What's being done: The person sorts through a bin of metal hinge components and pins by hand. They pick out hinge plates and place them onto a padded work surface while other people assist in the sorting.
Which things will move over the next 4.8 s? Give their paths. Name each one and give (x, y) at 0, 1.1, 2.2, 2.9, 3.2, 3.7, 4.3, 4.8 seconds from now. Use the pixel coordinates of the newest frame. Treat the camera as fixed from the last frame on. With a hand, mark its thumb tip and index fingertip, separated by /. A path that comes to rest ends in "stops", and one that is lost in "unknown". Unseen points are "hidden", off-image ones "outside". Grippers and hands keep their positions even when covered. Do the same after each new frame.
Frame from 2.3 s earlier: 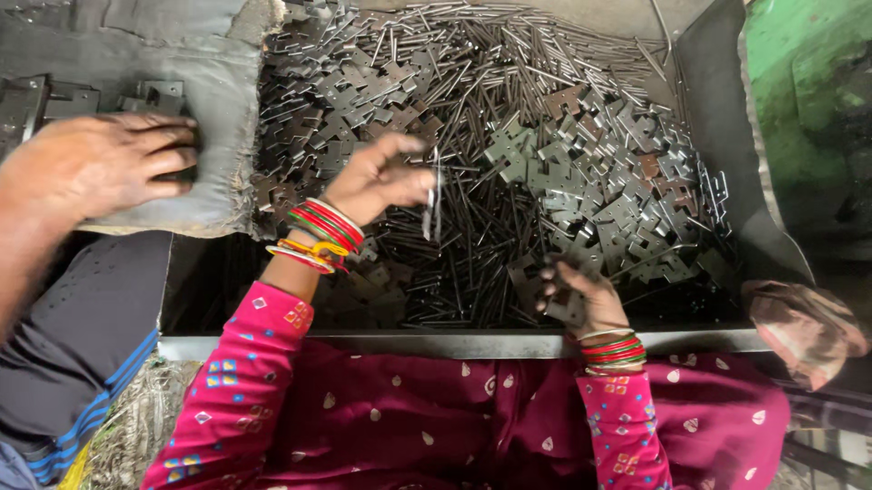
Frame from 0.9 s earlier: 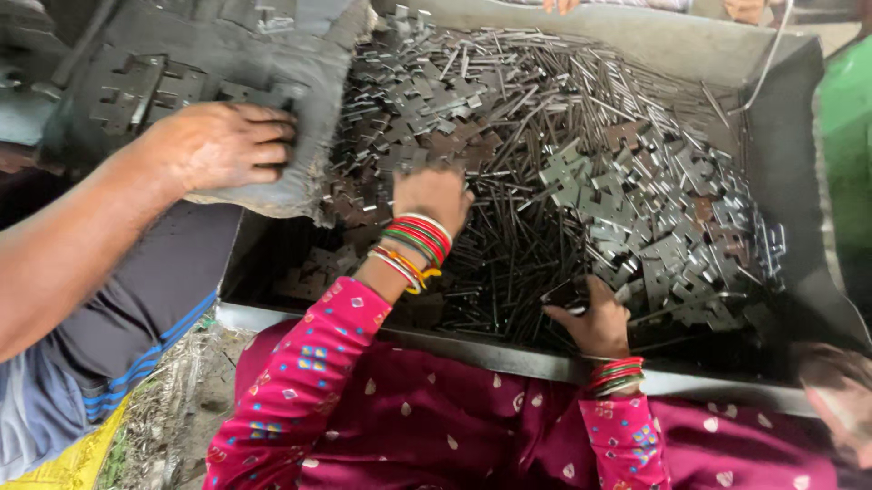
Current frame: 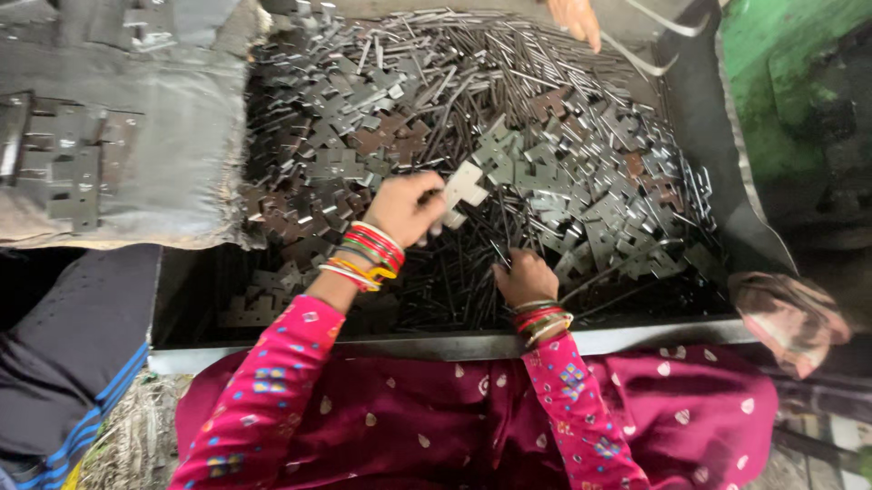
steel hinge plate: (459, 192) (222, 76) (116, 139) (116, 139) (116, 139) (116, 139) hidden hidden
steel hinge plate: hidden hidden (385, 270) (411, 179) (432, 197) (293, 88) (97, 140) (97, 140)
steel hinge plate: hidden hidden (505, 254) (533, 261) (497, 275) hidden hidden hidden
dark hinge plate: hidden hidden hidden hidden hidden hidden (569, 232) (508, 229)
left hand: (444, 200)/(442, 195) (219, 121)/(214, 106) (384, 244)/(383, 237) (398, 146)/(400, 145) (428, 212)/(435, 188) (284, 149)/(273, 130) (367, 173)/(351, 173) (372, 216)/(369, 214)
right hand: (492, 264)/(509, 255) (547, 258)/(579, 261) (481, 261)/(484, 254) (531, 263)/(507, 253) (513, 248)/(490, 244) (548, 222)/(568, 218) (550, 234)/(555, 226) (488, 230)/(489, 228)

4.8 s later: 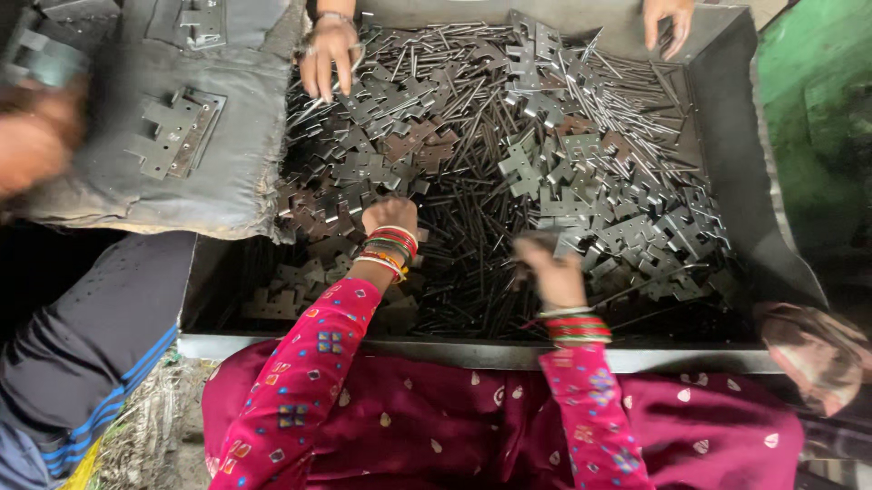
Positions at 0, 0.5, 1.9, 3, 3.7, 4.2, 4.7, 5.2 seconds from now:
rusty hinge plate: hidden (487, 189) (147, 117) (149, 125) (149, 125) hidden hidden hidden
steel hinge plate: hidden hidden hidden (438, 270) (484, 187) (493, 238) (204, 125) (183, 145)
dark hinge plate: (542, 245) (495, 255) hidden hidden hidden hidden hidden hidden
steel hinge plate: hidden hidden hidden (612, 250) (619, 288) (507, 263) hidden hidden
left hand: (408, 223)/(404, 221) (456, 157)/(466, 162) (132, 117)/(123, 105) (431, 253)/(435, 248) (458, 180)/(454, 149) (488, 261)/(483, 238) (201, 132)/(186, 113) (504, 235)/(508, 226)
right hand: (523, 245)/(523, 242) (478, 269)/(488, 253) (572, 277)/(590, 259) (603, 246)/(590, 237) (655, 261)/(636, 261) (532, 260)/(506, 256) (569, 244)/(577, 210) (618, 235)/(618, 232)

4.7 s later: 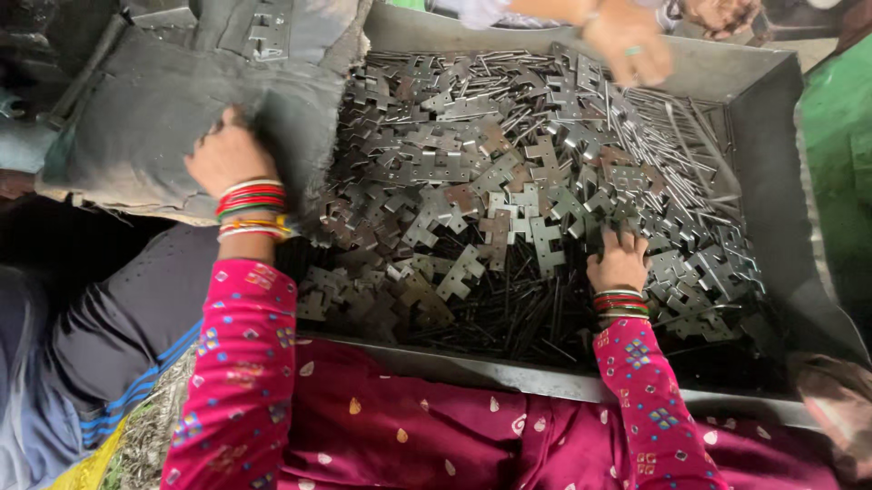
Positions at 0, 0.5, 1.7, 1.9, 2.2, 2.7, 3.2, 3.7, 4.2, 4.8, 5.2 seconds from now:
steel hinge plate: (245, 122) (224, 140) hidden hidden hidden hidden hidden hidden hidden hidden hidden
steel hinge plate: hidden hidden (520, 221) (545, 270) (472, 168) hidden hidden hidden hidden hidden hidden
long U-shaped metal rod: hidden hidden hidden hidden hidden (663, 311) hidden hidden hidden hidden (694, 339)
dark hinge plate: hidden (658, 257) (638, 310) (590, 299) (538, 304) (497, 345) (537, 341) hidden hidden hidden hidden
left hand: (242, 129)/(230, 111) (528, 248)/(532, 239) (506, 216)/(515, 215) (555, 290)/(549, 271) (441, 200)/(440, 187) (287, 103)/(255, 82) (461, 185)/(456, 169) (468, 210)/(465, 196) (467, 222)/(461, 207) (473, 243)/(465, 225) (470, 250)/(460, 232)
right hand: (593, 261)/(604, 228) (646, 257)/(647, 254) (662, 276)/(644, 276) (605, 277)/(581, 276) (528, 310)/(526, 291) (484, 337)/(487, 326) (527, 332)/(535, 321) (649, 334)/(676, 335) outside/(725, 250) (663, 279)/(724, 271) (700, 352)/(716, 379)

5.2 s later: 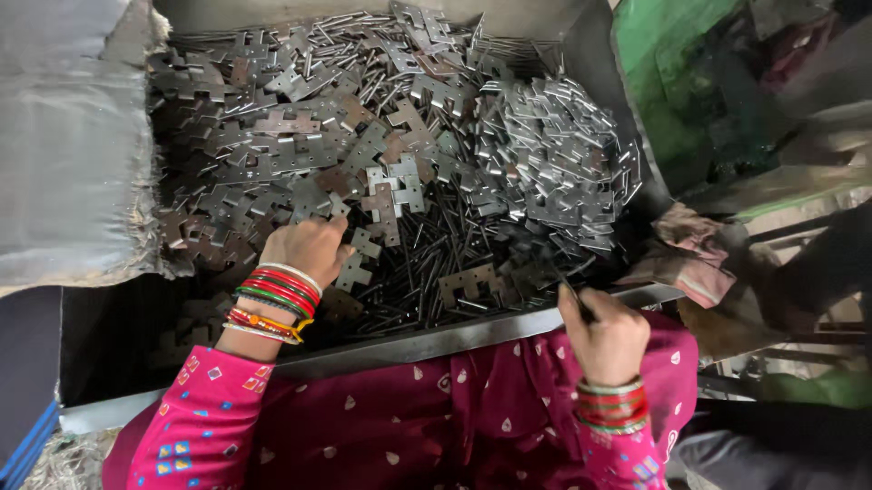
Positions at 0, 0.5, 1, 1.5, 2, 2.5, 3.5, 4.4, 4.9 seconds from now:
long U-shaped metal rod: (559, 279) (604, 319) (603, 282) (544, 259) (518, 172) (537, 136) (545, 245) stops
steel hinge plate: hidden hidden hidden hidden hidden hidden hidden (520, 268) (454, 248)
left hand: (351, 250)/(336, 234) (405, 264)/(388, 251) (442, 289)/(433, 272) (451, 279)/(438, 267) (428, 245)/(409, 187) (408, 255)/(406, 205) (308, 221)/(287, 206) (380, 254)/(374, 242) (365, 201)/(373, 189)
right hand: (567, 288)/(583, 306) (641, 332)/(646, 341) (713, 295)/(682, 337) (618, 289)/(605, 307) (538, 239)/(549, 220) (556, 186)/(566, 181) (495, 278)/(516, 259) (563, 262)/(555, 259) (450, 250)/(451, 244)

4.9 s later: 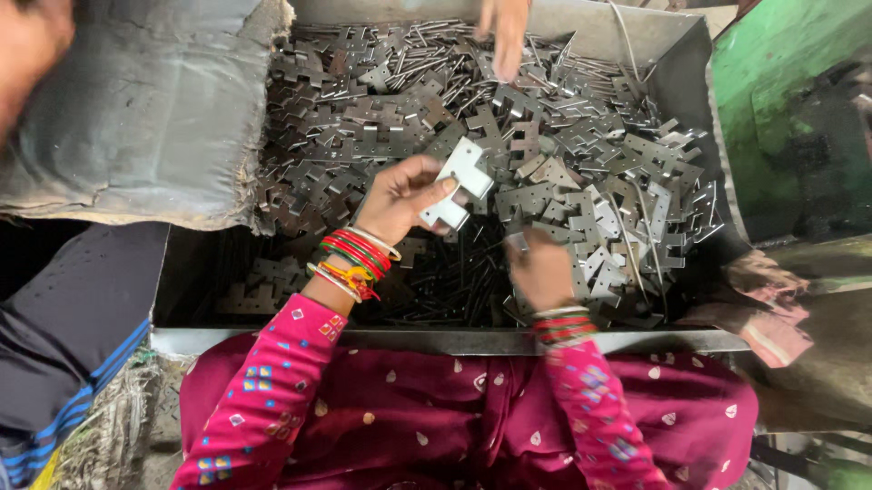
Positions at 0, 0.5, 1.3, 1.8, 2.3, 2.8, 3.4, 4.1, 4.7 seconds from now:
steel hinge plate: (456, 184) (451, 184) (138, 106) (149, 127) stops
brownish hinge plate: hidden hidden hidden hidden hidden (420, 131) (493, 247) (105, 105) (80, 124)
steel hinge plate: (518, 242) (592, 269) hidden hidden hidden hidden hidden hidden hidden
steel hinge plate: hidden hidden (525, 288) (586, 273) (443, 269) (536, 266) hidden hidden hidden
left hand: (447, 181)/(454, 172) (446, 184)/(450, 181) (157, 117)/(140, 94) (414, 267)/(413, 266) (427, 198)/(424, 197) (382, 125)/(406, 123) (481, 269)/(478, 243) (123, 102)/(72, 71) (408, 243)/(404, 236)
right hand: (515, 243)/(515, 238) (609, 244)/(603, 240) (514, 295)/(537, 282) (640, 271)/(595, 261) (444, 281)/(449, 268) (542, 236)/(524, 241) (520, 248)/(497, 246) (523, 275)/(556, 259) (644, 271)/(631, 259)

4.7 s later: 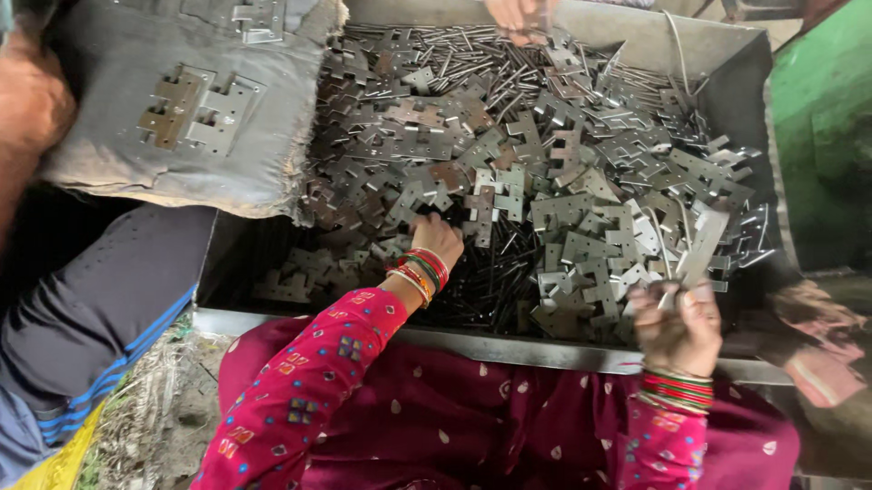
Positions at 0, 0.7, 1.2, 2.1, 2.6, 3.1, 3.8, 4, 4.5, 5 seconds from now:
steel hinge plate: hidden (476, 179) (481, 176) (369, 91) hidden hidden (120, 96) stops
steel hinge plate: hidden hidden hidden hidden hidden hidden (412, 243) (462, 212) (462, 154) (506, 248)
steel hinge plate: (698, 252) (457, 268) (507, 262) hidden hidden hidden hidden hidden hidden hidden
steel hinge plate: hidden hidden hidden hidden (619, 289) (625, 317) (445, 279) (447, 283) (583, 279) hidden
left hand: (448, 243)/(444, 236) (473, 184)/(462, 176) (477, 175)/(472, 175) (350, 137)/(348, 114) (208, 75)/(163, 44) (405, 249)/(405, 244) (416, 227)/(414, 222) (445, 200)/(446, 186) (431, 167)/(437, 136) (494, 265)/(497, 231)
right hand: (697, 293)/(682, 280) (464, 286)/(463, 270) (494, 267)/(499, 258) (583, 299)/(621, 289) (642, 288)/(634, 287) (659, 292)/(636, 291) (447, 296)/(461, 288) (448, 299)/(461, 287) (561, 274)/(561, 270) (525, 245)/(502, 239)

